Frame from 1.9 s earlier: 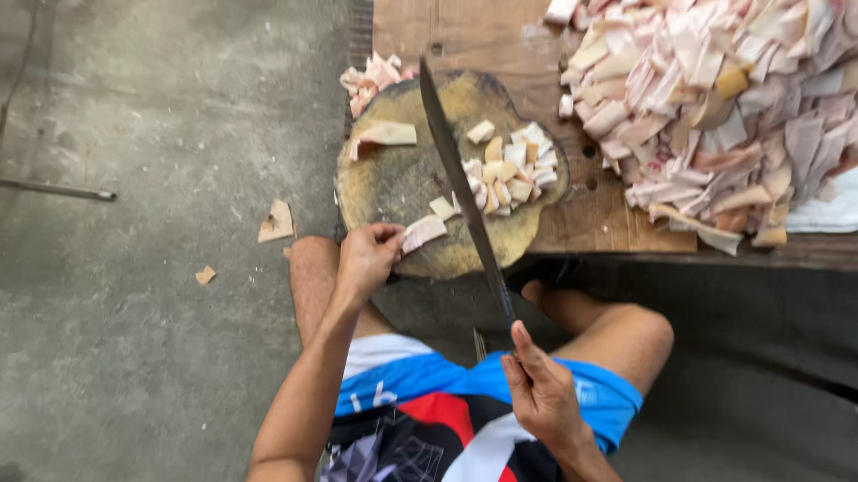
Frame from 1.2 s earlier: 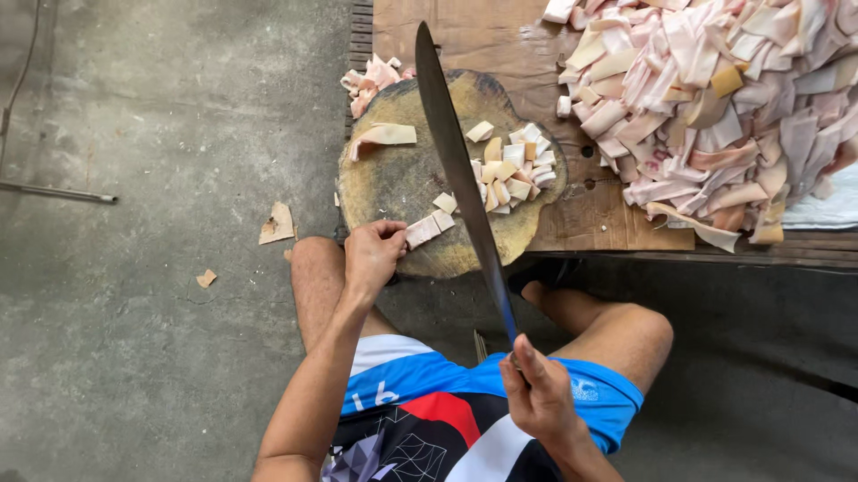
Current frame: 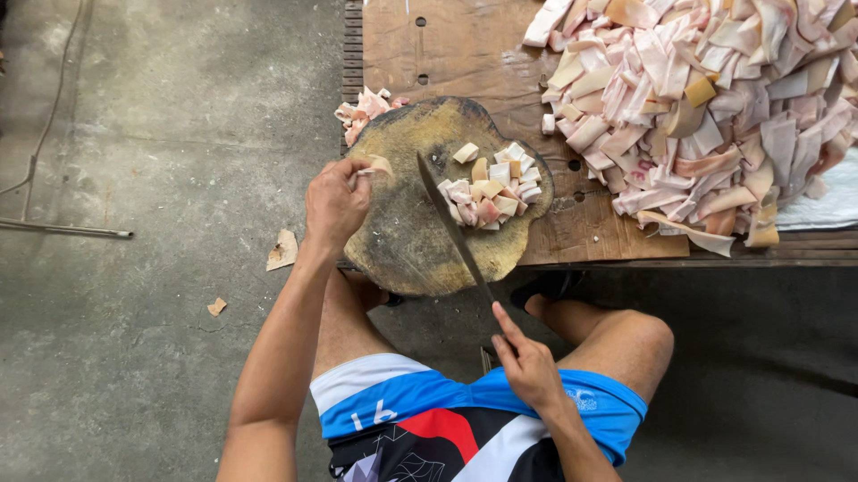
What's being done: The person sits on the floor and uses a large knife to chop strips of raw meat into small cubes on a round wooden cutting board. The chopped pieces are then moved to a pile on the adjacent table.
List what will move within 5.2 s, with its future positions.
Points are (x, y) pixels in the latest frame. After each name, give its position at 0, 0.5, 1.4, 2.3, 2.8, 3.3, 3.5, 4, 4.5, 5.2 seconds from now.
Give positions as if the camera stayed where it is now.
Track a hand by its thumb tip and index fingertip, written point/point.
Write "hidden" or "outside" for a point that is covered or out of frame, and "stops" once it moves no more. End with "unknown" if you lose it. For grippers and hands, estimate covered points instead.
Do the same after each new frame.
large knife: (464, 249) (459, 238) (436, 255) (514, 236) (458, 241) (443, 205) (446, 251) (418, 250) (404, 223) (396, 252)
long pork skin strip: (373, 166) (409, 249) (408, 256) (422, 253) (410, 246) (405, 243) (402, 248) (405, 246) (401, 247) (395, 254)
left hand: (361, 180)/(368, 174) (388, 253)/(389, 248) (380, 261)/(380, 256) (417, 245)/(409, 240) (382, 248)/(379, 243) (374, 251)/(373, 244) (376, 251)/(376, 244) (376, 255)/(378, 248) (376, 251)/(373, 246) (378, 256)/(377, 251)
right hand: (496, 341)/(499, 303) (490, 344)/(494, 302) (474, 350)/(473, 315) (519, 359)/(539, 314) (486, 359)/(495, 314) (483, 354)/(495, 327) (481, 343)/(485, 304) (462, 345)/(456, 308) (465, 365)/(474, 339) (444, 355)/(439, 320)

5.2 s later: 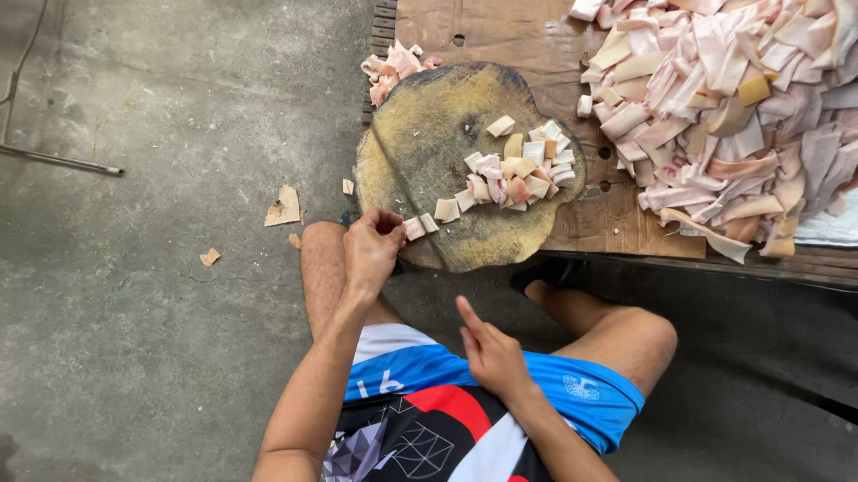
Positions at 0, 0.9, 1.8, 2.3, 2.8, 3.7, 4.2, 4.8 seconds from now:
large knife: (421, 225) (618, 209) (587, 227) (660, 221) outside (675, 177) (693, 251) (848, 246)
handful of pork cubes: (523, 169) (508, 157) (490, 156) (544, 147) (823, 150) hidden hidden hidden
handful of pork cubes: hidden hidden hidden (432, 236) (432, 236) (509, 208) (516, 175) hidden
left hand: (399, 227)/(399, 223) (562, 196)/(568, 142) (493, 151)/(493, 142) (526, 153)/(528, 151) (816, 106)/(811, 123) (556, 226)/(558, 178) (542, 154)/(537, 143) outside/(784, 7)
right hand: (463, 332)/(462, 298) (572, 313)/(607, 285) (565, 320)/(593, 286) (624, 325)/(657, 294) (837, 416)/(810, 397) (640, 304)/(679, 265) (652, 359)/(691, 326) (751, 370)/(806, 351)

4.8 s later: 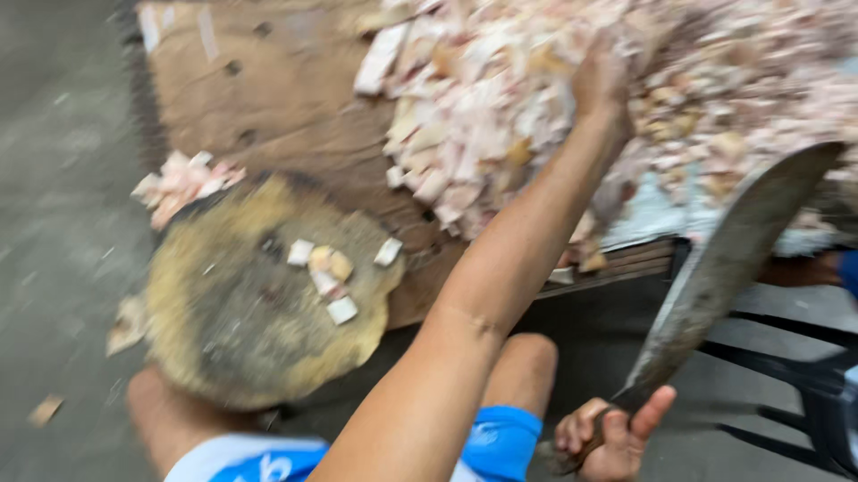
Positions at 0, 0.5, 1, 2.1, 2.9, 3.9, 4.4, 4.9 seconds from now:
large knife: (704, 288) (561, 276) (564, 284) (541, 282) (607, 309) (517, 263) (514, 224) (512, 217)
handful of pork cubes: (331, 272) (331, 272) (348, 260) (299, 288) (328, 282) hidden hidden hidden
left hand: (603, 23)/(633, 28) (423, 309)/(405, 232) (401, 259)/(389, 239) (335, 261)/(338, 264) (315, 205)/(352, 225) (426, 159)/(431, 157) (412, 162)/(407, 147) (433, 117)/(433, 78)
right hand: (621, 423)/(668, 398) (529, 398)/(564, 360) (527, 405)/(564, 365) (515, 402)/(547, 362) (557, 434)/(600, 399) (503, 374)/(536, 327) (510, 317)/(537, 268) (500, 313)/(532, 268)

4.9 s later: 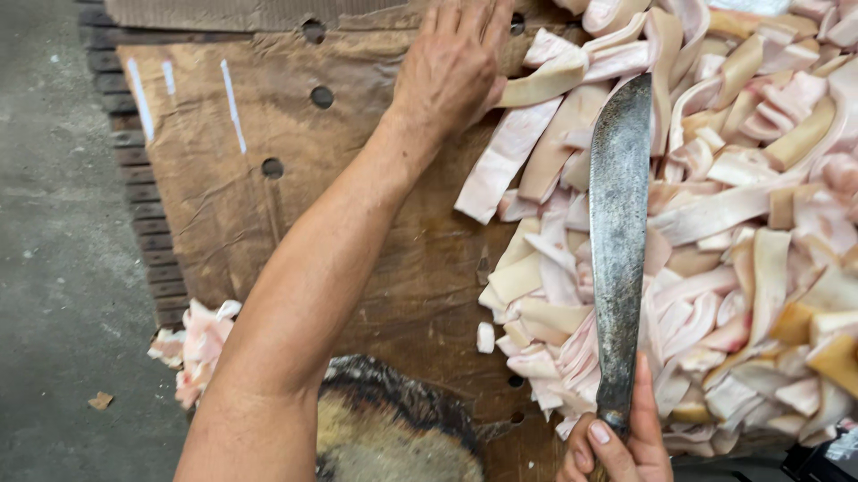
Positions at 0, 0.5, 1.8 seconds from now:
large knife: (618, 268) (628, 273) (549, 349)
left hand: (498, 68)/outside (475, 50)/(502, 5) (347, 419)/(359, 360)
right hand: (594, 438)/(644, 364) (599, 444)/(654, 387) outside/(568, 421)

